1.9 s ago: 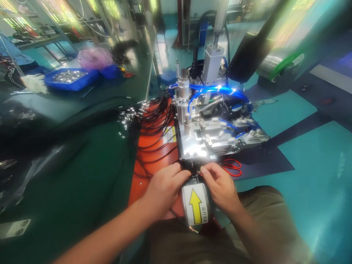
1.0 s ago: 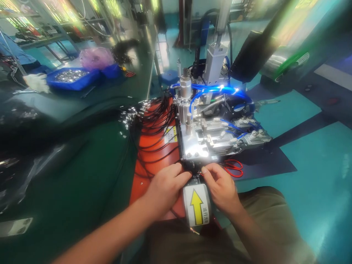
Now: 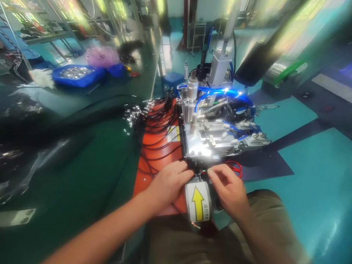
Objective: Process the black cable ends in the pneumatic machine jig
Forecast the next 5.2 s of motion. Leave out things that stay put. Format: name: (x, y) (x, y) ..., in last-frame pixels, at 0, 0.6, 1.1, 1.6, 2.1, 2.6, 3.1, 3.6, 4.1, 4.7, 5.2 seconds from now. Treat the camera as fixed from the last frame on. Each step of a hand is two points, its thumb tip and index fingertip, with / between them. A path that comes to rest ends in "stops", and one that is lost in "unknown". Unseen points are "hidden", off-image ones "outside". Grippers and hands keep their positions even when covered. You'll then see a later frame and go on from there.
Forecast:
black cable with stripped end: (197, 175) (196, 175) (197, 175) (196, 175) (196, 175) (192, 173) (162, 163) stops
black cable with stripped end: (184, 216) (183, 216) (183, 216) (182, 216) (182, 216) (182, 216) (182, 215) (202, 183) (202, 182) (200, 180) (200, 180)
left hand: (190, 176)/(193, 177) (189, 176)/(192, 177) (189, 176)/(192, 179) (189, 177)/(191, 179) (190, 177)/(191, 179) (183, 176)/(183, 179) (181, 183)/(183, 180) (199, 187)/(201, 188) (197, 184)/(200, 186) (192, 183)/(196, 186) (192, 182)/(194, 186)
right hand: (209, 170)/(208, 175) (206, 175)/(205, 178) (206, 172)/(204, 175) (205, 169)/(201, 172) (205, 169)/(203, 172) (205, 168)/(205, 172) (190, 226)/(188, 228) (208, 185)/(206, 187) (209, 189)/(208, 184) (214, 184)/(206, 183) (214, 182)/(207, 186)

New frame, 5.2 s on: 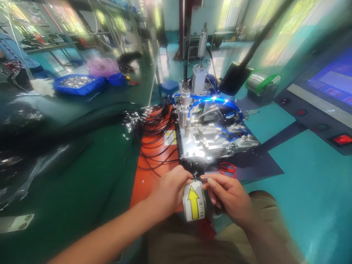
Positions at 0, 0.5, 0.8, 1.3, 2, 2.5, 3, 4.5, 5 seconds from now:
left hand: (188, 181)/(190, 185) (189, 181)/(191, 184) (190, 182)/(192, 185) (186, 185)/(191, 187) (187, 188)/(189, 187) (187, 193)/(188, 191) (187, 191)/(188, 189) (191, 184)/(194, 184) (188, 180)/(191, 182)
right hand: (208, 180)/(203, 185) (207, 179)/(200, 179) (205, 179)/(201, 180) (204, 183)/(202, 184) (204, 185)/(201, 185) (199, 183)/(198, 183) (200, 186)/(199, 184) (202, 175)/(205, 183) (207, 171)/(205, 176)

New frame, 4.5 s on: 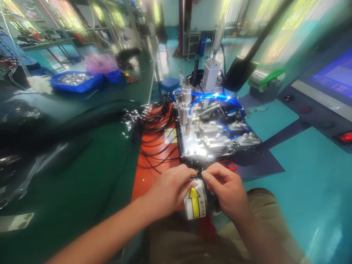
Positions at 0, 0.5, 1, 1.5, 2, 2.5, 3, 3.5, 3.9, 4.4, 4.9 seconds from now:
left hand: (192, 183)/(195, 183) (189, 178)/(192, 181) (188, 177)/(192, 176) (179, 173)/(188, 175) (179, 173)/(187, 174) (179, 172)/(187, 175) (184, 174)/(187, 176) (186, 176)/(186, 178) stops
right hand: (203, 173)/(206, 182) (208, 169)/(207, 175) (203, 167)/(205, 175) (202, 166)/(202, 175) (202, 166)/(201, 175) (201, 166)/(201, 174) (201, 167)/(201, 174) (202, 172)/(200, 180) (200, 171)/(201, 178) (202, 169)/(201, 175) (200, 168)/(198, 170)

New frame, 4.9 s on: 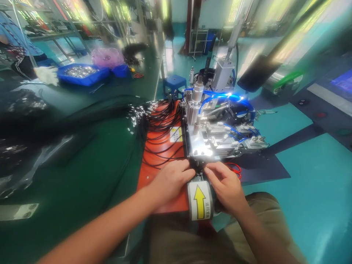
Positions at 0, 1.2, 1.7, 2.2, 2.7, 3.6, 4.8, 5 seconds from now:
black cable with stripped end: (198, 173) (191, 171) (163, 164) stops
black cable with stripped end: hidden hidden hidden (122, 142) (193, 191) (204, 176) stops
left hand: (191, 175)/(190, 179) (185, 175)/(185, 179) (128, 158)/(129, 152) (128, 148)/(125, 142) (195, 186)/(200, 181) (198, 182)/(198, 182) (193, 180)/(192, 187) (192, 181)/(191, 187)
right hand: (207, 169)/(204, 171) (211, 168)/(208, 173) (193, 210)/(186, 214) (191, 209)/(184, 213) (193, 206)/(193, 186) (212, 179)/(210, 180) (210, 177)/(206, 177) (211, 177)/(206, 179)

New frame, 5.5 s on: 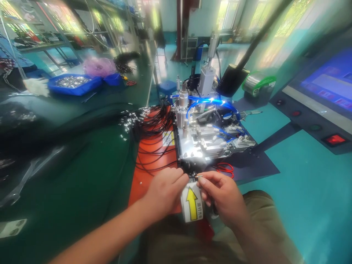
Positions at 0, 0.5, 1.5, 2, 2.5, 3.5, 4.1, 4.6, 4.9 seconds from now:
left hand: (184, 184)/(184, 188) (188, 190)/(186, 191) (185, 190)/(189, 186) (185, 191)/(188, 191) (184, 194)/(188, 188) (178, 176)/(186, 176) (175, 176)/(185, 177) stops
right hand: (200, 177)/(197, 179) (197, 175)/(196, 177) (198, 179)/(199, 183) (193, 180)/(198, 186) (203, 175)/(203, 178) (198, 169)/(198, 177) stops

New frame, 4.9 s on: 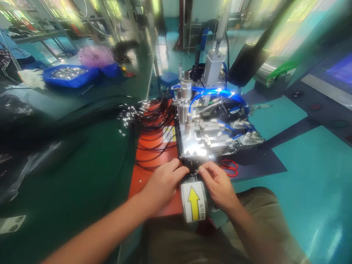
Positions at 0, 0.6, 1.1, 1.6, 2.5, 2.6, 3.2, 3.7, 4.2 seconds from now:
black cable with stripped end: (193, 172) (193, 172) (193, 173) (193, 172) (192, 173) (192, 173) (185, 176) (188, 173) (188, 173)
left hand: (175, 174)/(186, 175) (180, 174)/(186, 177) (184, 174)/(186, 178) (184, 175)/(186, 177) (179, 177)/(186, 179) (179, 176)/(183, 180) (178, 183)/(183, 182) (173, 175)/(183, 177) (170, 176)/(183, 177)
right hand: (200, 167)/(200, 174) (199, 167)/(199, 174) (202, 174)/(202, 178) (202, 172)/(201, 177) (201, 168)/(200, 174) (201, 167)/(200, 174) (183, 222)/(181, 230) (201, 167)/(201, 176) (201, 167)/(202, 176)

